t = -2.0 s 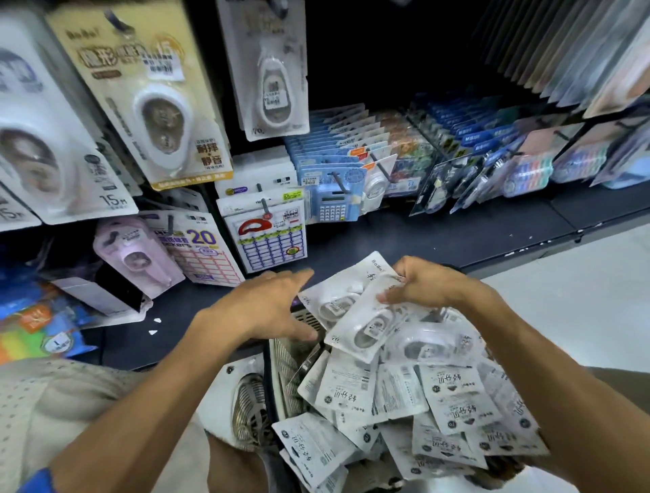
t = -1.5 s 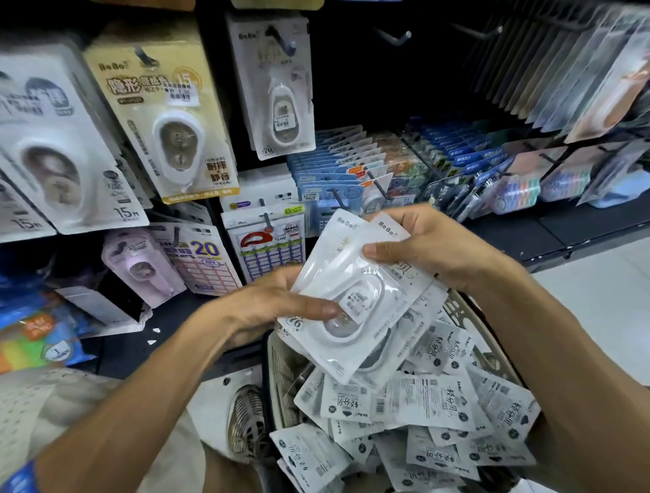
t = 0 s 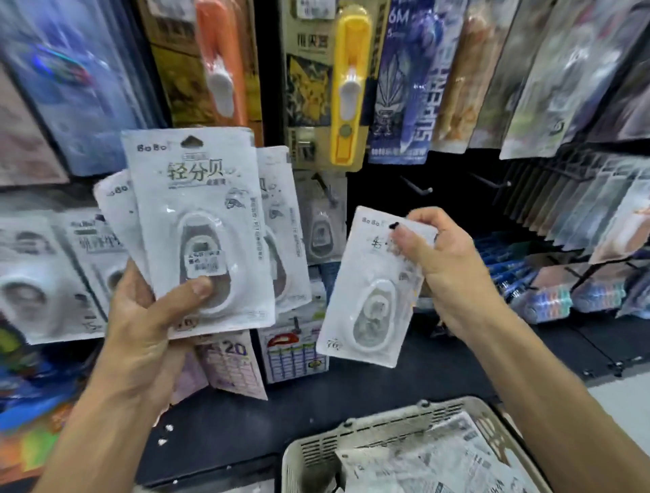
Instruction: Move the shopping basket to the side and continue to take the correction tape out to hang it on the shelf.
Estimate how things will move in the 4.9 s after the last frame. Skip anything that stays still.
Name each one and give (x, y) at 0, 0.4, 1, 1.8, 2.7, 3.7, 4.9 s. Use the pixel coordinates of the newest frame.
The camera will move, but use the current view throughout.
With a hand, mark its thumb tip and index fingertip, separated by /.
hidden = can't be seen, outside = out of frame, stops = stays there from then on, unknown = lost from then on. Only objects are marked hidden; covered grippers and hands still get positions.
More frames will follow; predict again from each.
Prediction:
stack of white correction tape packs: (203, 234) (207, 246) (246, 259) (283, 263) (313, 273) (338, 244) (331, 235)
white correction tape pack: (374, 288) (354, 271) hidden hidden hidden hidden hidden
white correction tape pack: hidden hidden (323, 257) (335, 216) hidden hidden hidden
left hand: (199, 292)/(190, 237) (198, 295)/(189, 245) (242, 295)/(233, 253) (278, 287)/(263, 255) (294, 256)/(300, 243) (284, 291)/(280, 250) outside/(353, 445)
right hand: (383, 227)/(396, 228) (340, 194)/(360, 187) (318, 275)/(321, 246) (288, 291)/(297, 270) (300, 280)/(319, 236) (331, 249)/(343, 194) outside

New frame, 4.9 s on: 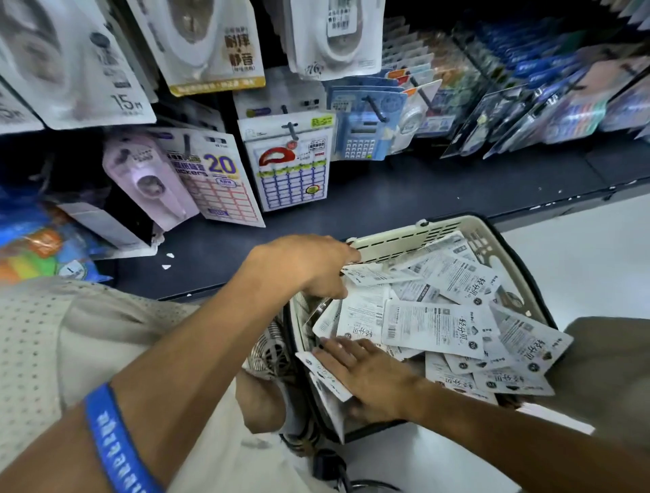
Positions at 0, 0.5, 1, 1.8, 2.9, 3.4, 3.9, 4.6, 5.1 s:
stack of white correction tape packs: (325, 376) (324, 354) (374, 221) (366, 187) (359, 180) (358, 173) (345, 96) outside outside
white correction tape pack: hidden hidden hidden hidden hidden hidden (498, 162) (404, 6) outside
left hand: (347, 290)/(360, 254) (354, 281)/(365, 244) (389, 250)/(377, 220) (371, 217)/(350, 184) (377, 210)/(353, 169) (369, 205)/(346, 156) (353, 156)/(322, 56) (242, 16)/outside (239, 14)/outside
right hand: (344, 397)/(318, 342) (323, 356)/(329, 350) (412, 192)/(371, 209) (367, 278)/(358, 269) (435, 254)/(413, 235) (443, 303)/(423, 288) (523, 67)/(518, 88) outside outside

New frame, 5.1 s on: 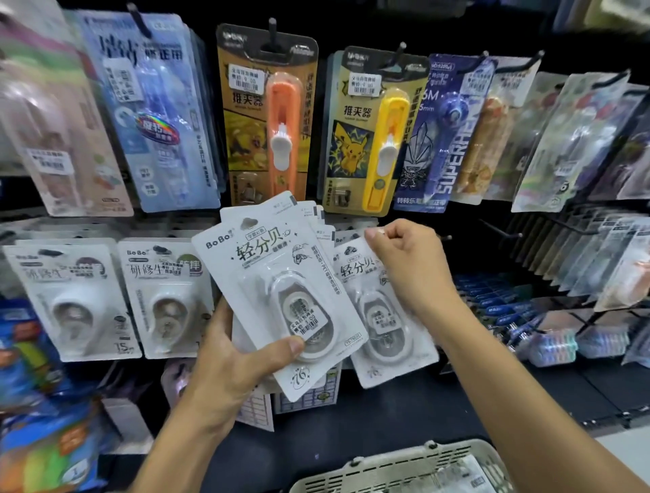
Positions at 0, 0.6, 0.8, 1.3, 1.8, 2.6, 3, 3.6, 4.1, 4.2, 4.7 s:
stack of white correction tape packs: (282, 297) (282, 294) (286, 297) (261, 298) (291, 305) (383, 284) (398, 287) (373, 288) (376, 281) (382, 281) (359, 281)
white correction tape pack: (381, 310) (360, 291) (360, 245) hidden hidden hidden hidden hidden hidden hidden hidden
white correction tape pack: hidden hidden hidden (377, 300) (362, 286) hidden hidden hidden hidden hidden hidden
white correction tape pack: hidden hidden hidden hidden hidden (446, 283) (470, 301) hidden hidden hidden hidden
white correction tape pack: hidden hidden hidden hidden hidden hidden hidden (430, 287) (455, 294) (435, 268) (435, 268)
left hand: (297, 355)/(272, 288) (303, 351)/(275, 286) (319, 354)/(286, 286) (289, 325)/(252, 273) (322, 344)/(293, 285) (405, 298)/(379, 268) (413, 301)/(386, 268) (406, 291)/(400, 267) (374, 283)/(369, 260) (382, 287)/(375, 262) (391, 317)/(388, 285)
right hand: (369, 226)/(382, 252) (376, 230)/(390, 236) (323, 281)/(332, 267) (397, 297)/(410, 280) (365, 297)/(375, 289) (462, 310)/(455, 294) (480, 313)/(475, 292) (447, 307)/(440, 292) (474, 309)/(478, 286) (460, 311)/(481, 280) (473, 310)/(468, 296)

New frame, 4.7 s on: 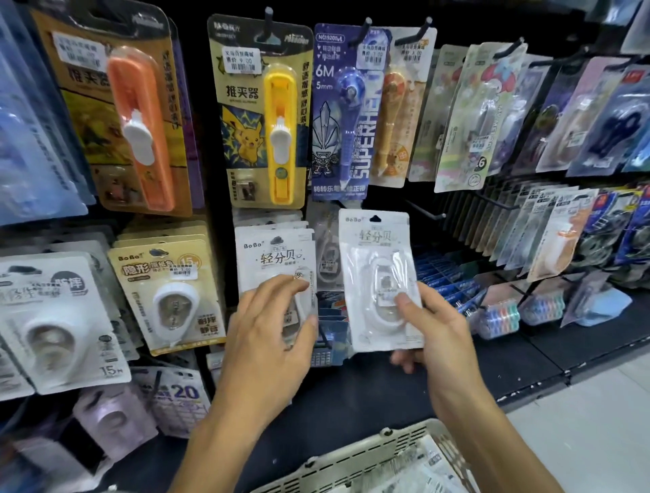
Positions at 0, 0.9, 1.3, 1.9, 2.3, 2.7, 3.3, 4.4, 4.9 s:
white correction tape pack: (380, 281) (375, 275) (337, 284) stops
stack of white correction tape packs: hidden hidden hidden outside outside (337, 460) (312, 461) (307, 462) (304, 464)
left hand: (312, 315)/(307, 281) (311, 333)/(308, 284) (313, 388)/(317, 338) outside outside/(319, 484) outside/(331, 442) (324, 455)/(322, 434) (318, 439)/(314, 420) (317, 440)/(313, 420)
right hand: (395, 298)/(389, 284) (393, 284)/(402, 265) (359, 458)/(356, 441) outside outside (344, 443)/(342, 461) outside outside outside

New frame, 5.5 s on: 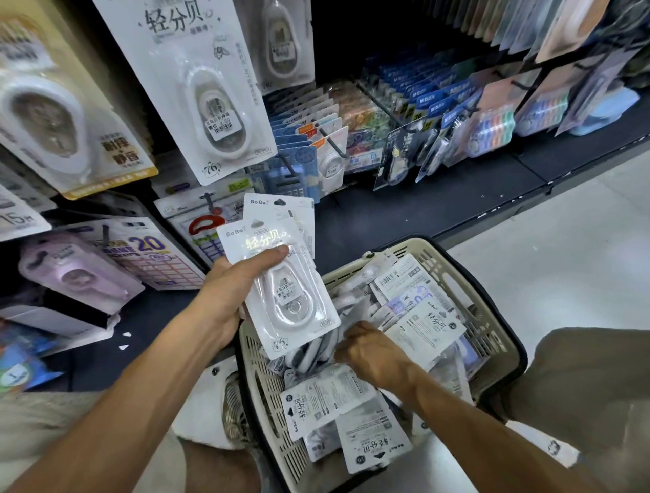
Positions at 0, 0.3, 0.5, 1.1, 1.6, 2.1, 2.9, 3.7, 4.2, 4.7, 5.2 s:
stack of white correction tape packs: (278, 276) (263, 269) (285, 278) (292, 301) (299, 292) (307, 306) (226, 179) (219, 171) (224, 154) (238, 163) (266, 193)
bunch of white correction tape packs: (350, 320) (373, 279) (380, 273) (374, 283) (397, 244) (363, 257) hidden hidden hidden hidden hidden
white correction tape pack: hidden hidden hidden hidden hidden hidden (340, 48) outside outside hidden hidden
left hand: (287, 253)/(282, 244) (280, 249)/(275, 239) (293, 247)/(291, 247) (300, 258)/(298, 236) (317, 275)/(309, 248) (329, 265)/(326, 240) (178, 152)/(163, 95) (204, 79)/(196, 61) (189, 98)/(186, 73) (213, 86)/(198, 67) (246, 165)/(188, 42)
right hand: (347, 353)/(336, 350) (391, 277)/(390, 276) (383, 250)/(379, 248) (353, 207)/(358, 225) (400, 183)/(386, 194) (355, 176)/(345, 184) outside (241, 109)/(244, 77) (367, 12)/(364, 18) (233, 87)/(260, 43) (307, 33)/outside

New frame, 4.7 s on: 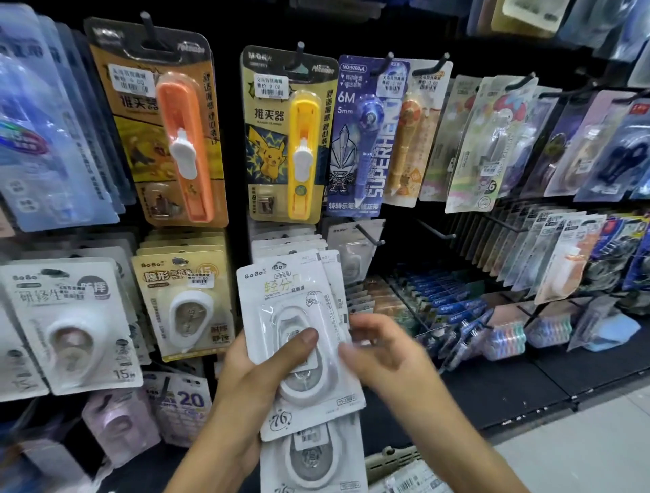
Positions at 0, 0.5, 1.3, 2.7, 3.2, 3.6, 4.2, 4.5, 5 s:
stack of white correction tape packs: (303, 361) (320, 393) (294, 336) (290, 295) (291, 292) (285, 305) stops
white correction tape pack: hidden (334, 300) (375, 284) (338, 258) (338, 258) hidden hidden hidden hidden
white correction tape pack: hidden hidden hidden (391, 295) (383, 290) (358, 287) stops
left hand: (323, 348)/(308, 319) (332, 404)/(309, 309) (310, 341)/(279, 290) (329, 321)/(319, 273) (322, 340)/(326, 279) (328, 389)/(340, 356) outside outside outside
right hand: (336, 352)/(350, 315) (380, 319)/(384, 290) (385, 325)/(403, 290) (410, 326)/(406, 307) (407, 332)/(411, 306) (402, 432)/(395, 416) outside outside outside

